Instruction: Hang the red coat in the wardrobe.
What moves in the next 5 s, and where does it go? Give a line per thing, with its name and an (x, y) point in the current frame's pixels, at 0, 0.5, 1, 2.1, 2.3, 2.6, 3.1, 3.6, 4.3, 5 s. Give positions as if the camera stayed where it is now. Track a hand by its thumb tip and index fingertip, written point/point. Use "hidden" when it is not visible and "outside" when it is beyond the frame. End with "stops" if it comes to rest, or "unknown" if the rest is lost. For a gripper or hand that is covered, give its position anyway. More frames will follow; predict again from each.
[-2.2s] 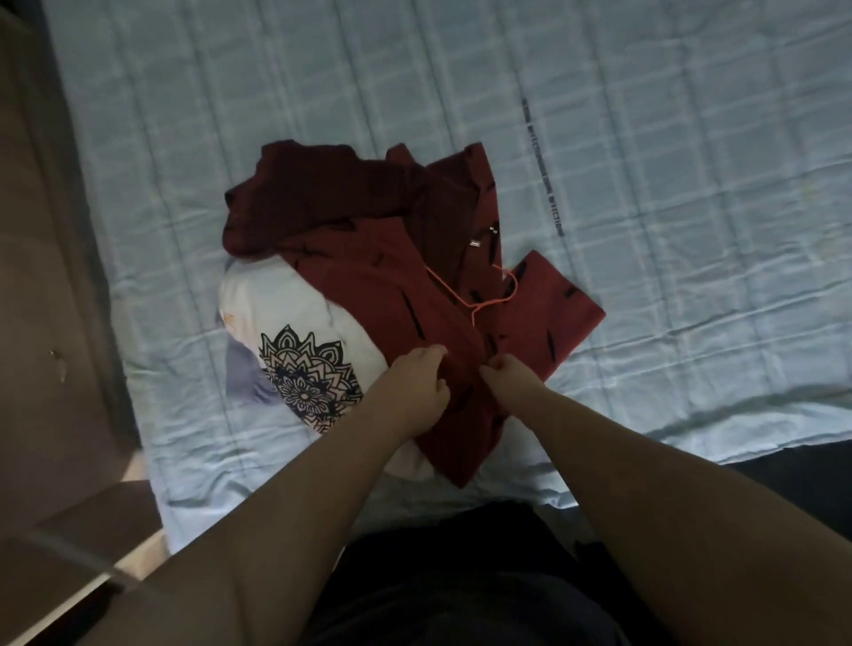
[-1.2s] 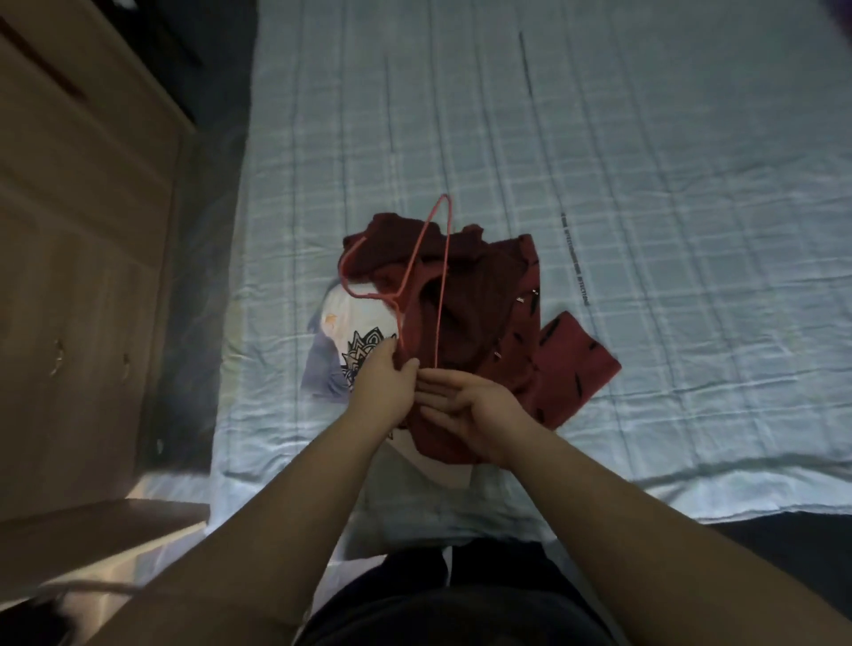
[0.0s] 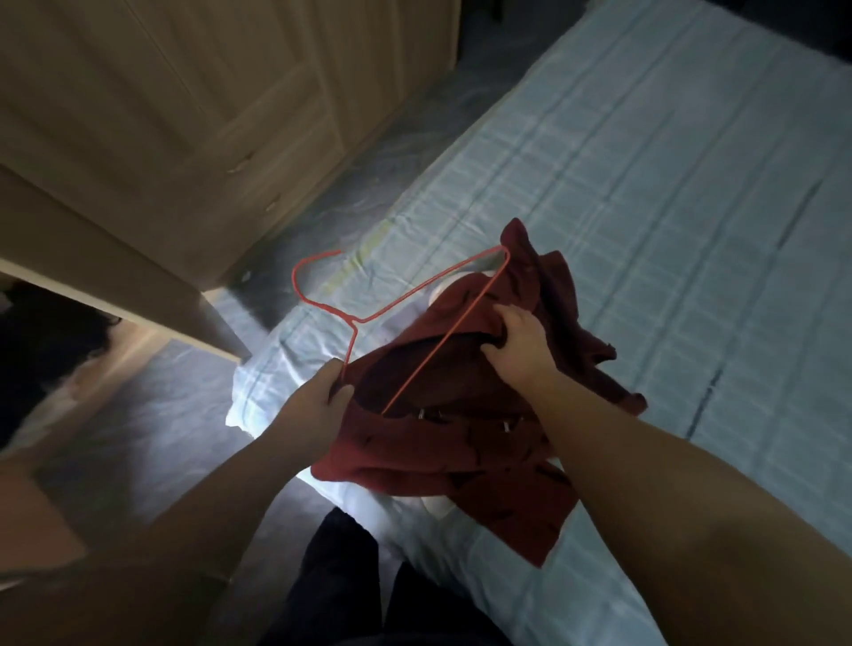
red coat with black dashes: (473, 400) (468, 393) (514, 336) outside hidden hidden hidden hidden hidden hidden
orange wire hanger: (386, 330) (407, 305) (521, 118) hidden hidden hidden hidden hidden hidden hidden
left hand: (349, 383)/(343, 389) (368, 357)/(365, 370) (431, 191)/(443, 184) unknown
right hand: (485, 349)/(498, 311) (527, 295)/(521, 299) (850, 121)/(816, 129) unknown

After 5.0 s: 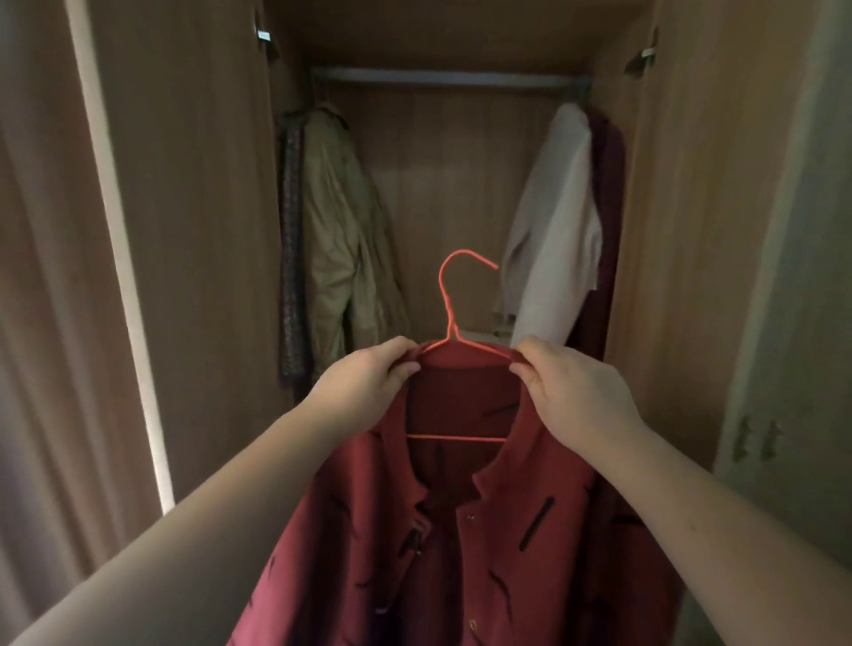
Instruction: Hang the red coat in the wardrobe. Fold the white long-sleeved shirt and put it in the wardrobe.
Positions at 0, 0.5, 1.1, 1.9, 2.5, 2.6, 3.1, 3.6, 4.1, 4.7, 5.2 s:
red coat with black dashes: (453, 519) (437, 371) (397, 251) (359, 169) (348, 191) (346, 194) (353, 228) hidden hidden hidden hidden
orange wire hanger: (457, 370) (429, 287) (396, 192) (355, 117) (354, 130) (358, 134) (358, 134) hidden hidden hidden hidden
left hand: (416, 364)/(418, 358) (400, 282)/(389, 285) (378, 179)/(366, 183) (346, 98)/(339, 100) (349, 134)/(350, 123) (363, 151)/(367, 137) (441, 261)/(440, 243) (651, 500)/(674, 475) outside outside outside
right hand: (512, 370)/(526, 365) (468, 281)/(475, 280) (423, 200)/(426, 192) (359, 149)/(359, 132) (345, 175)/(350, 154) (361, 185)/(366, 163) (467, 260)/(476, 242) (678, 535)/(692, 486) outside unknown

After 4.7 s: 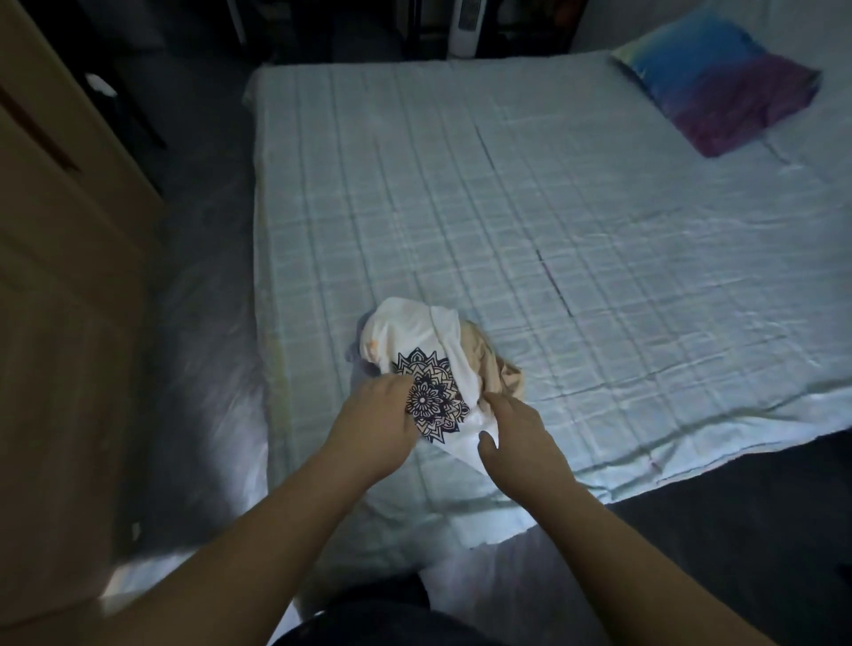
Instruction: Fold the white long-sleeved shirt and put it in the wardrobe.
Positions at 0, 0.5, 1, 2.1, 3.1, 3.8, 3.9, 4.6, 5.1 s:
white long-sleeved shirt with mandala print: (426, 373) (428, 363) (431, 373) (579, 380) (821, 277) (803, 288) (809, 283) outside (771, 302)
left hand: (404, 416)/(410, 388) (440, 375)/(438, 370) (458, 394)/(450, 383) (623, 395)/(631, 392) outside outside outside outside outside
right hand: (484, 434)/(487, 394) (475, 373)/(478, 355) (472, 370)/(470, 359) (739, 296)/(690, 269) outside outside outside outside outside

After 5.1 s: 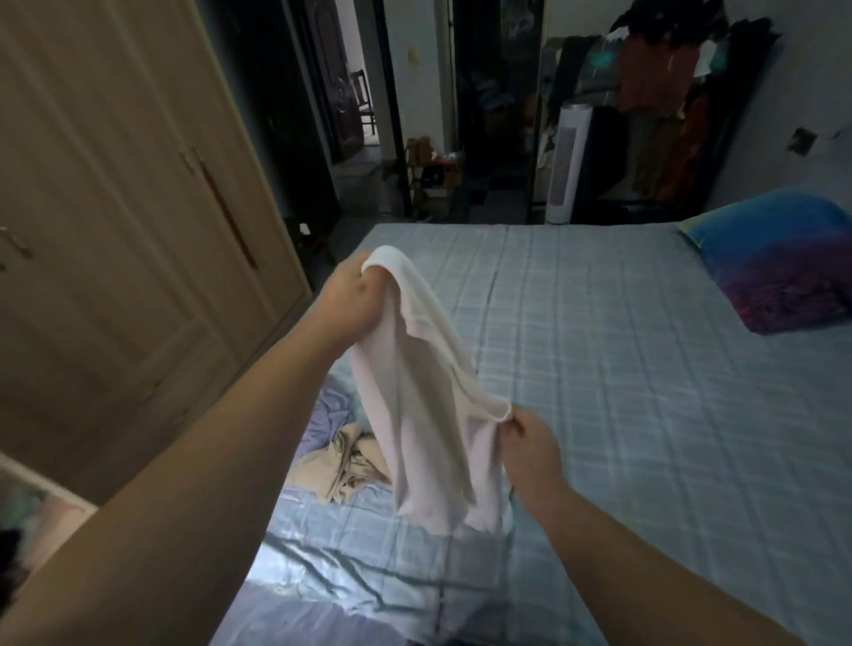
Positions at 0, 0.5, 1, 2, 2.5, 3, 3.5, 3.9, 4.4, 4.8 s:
white long-sleeved shirt with mandala print: (429, 406) (440, 396) (481, 416) (608, 477) (588, 473) (584, 474) (588, 488) (589, 489) (578, 482) (581, 476)
left hand: (377, 262)/(397, 273) (283, 281)/(301, 287) (295, 294)/(305, 303) (523, 352)/(517, 361) (530, 362)/(522, 365) (537, 384)/(532, 370) (560, 406)/(553, 389) (565, 437)/(559, 416) (536, 566)/(532, 535) (521, 534)/(514, 508)
right hand: (509, 419)/(496, 421) (602, 306)/(603, 321) (785, 253)/(769, 279) (715, 365)/(725, 377) (657, 379)/(662, 385) (649, 398)/(651, 389) (622, 422)/(630, 404) (616, 436)/(620, 416) (639, 591)/(634, 560) (592, 553)/(584, 521)

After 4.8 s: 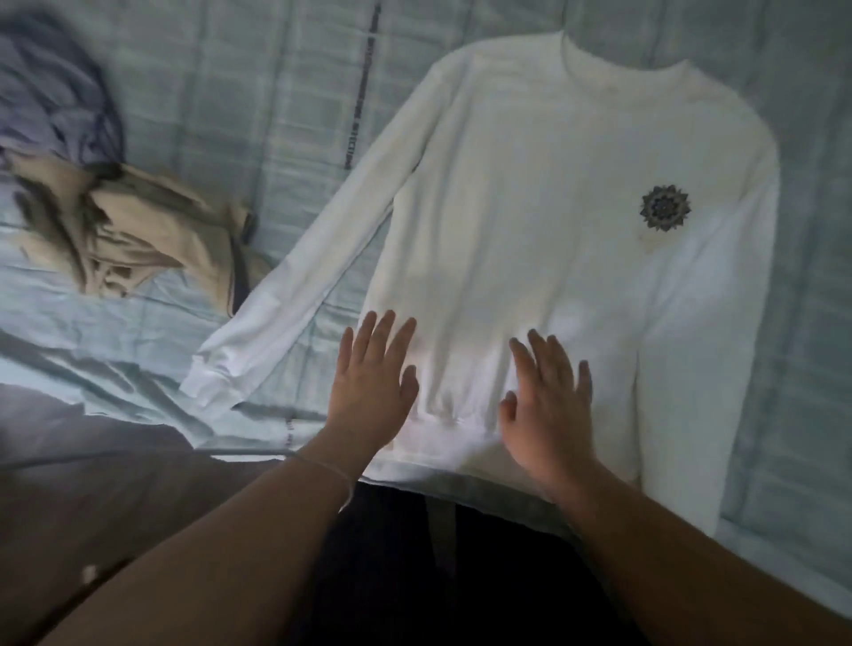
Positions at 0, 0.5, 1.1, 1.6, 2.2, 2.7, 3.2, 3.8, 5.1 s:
white long-sleeved shirt with mandala print: (539, 273) (515, 259) (392, 219) (368, 183) (337, 164) (363, 161) (345, 154) (516, 254) (535, 279)
left hand: (408, 368)/(407, 322) (241, 335)/(214, 302) (41, 177)/(56, 184) (38, 164)/(32, 175) outside outside (55, 96)/(67, 107) (414, 163)/(422, 123) (632, 260)/(645, 239)
right hand: (514, 400)/(519, 347) (307, 289)/(302, 242) (198, 193)/(234, 154) (194, 180)/(212, 145) (196, 170)/(215, 138) (208, 189)/(222, 154) (197, 143)/(186, 135) (504, 133)/(495, 152) (741, 317)/(761, 301)

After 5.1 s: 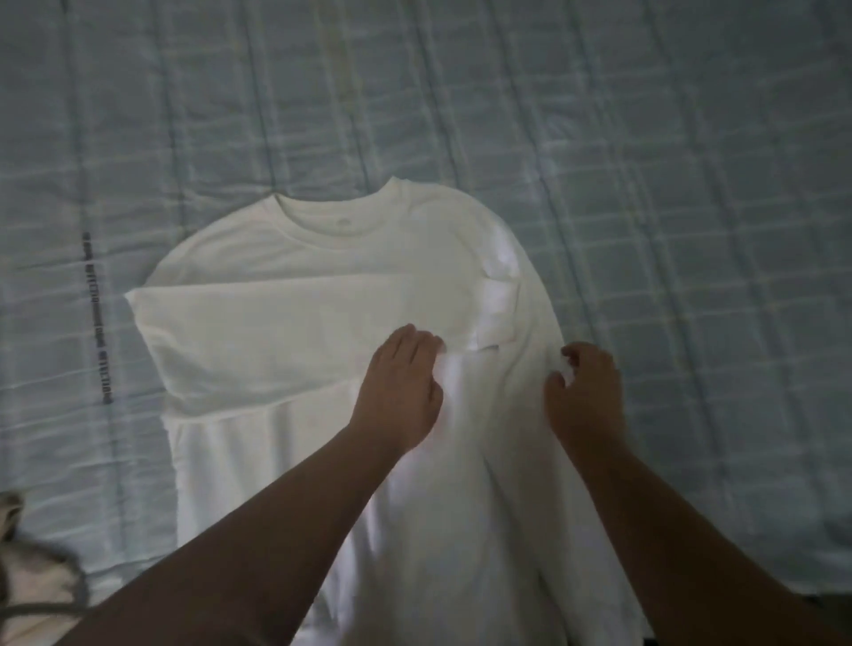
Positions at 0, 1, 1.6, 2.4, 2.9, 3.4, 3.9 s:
white long-sleeved shirt with mandala print: (366, 420) (413, 401) (507, 351) (517, 343) (594, 345) (424, 403) (361, 417)
left hand: (428, 381)/(437, 348) (654, 438)/(653, 433) (759, 300)/(753, 297) (728, 373)/(733, 338) (794, 300)/(821, 329) (484, 274)/(480, 270) (186, 324)/(182, 330)
right hand: (554, 380)/(564, 356) (750, 505)/(754, 514) (846, 351)/outside outside outside/(842, 331) (581, 329)/(586, 288) (400, 340)/(407, 298)

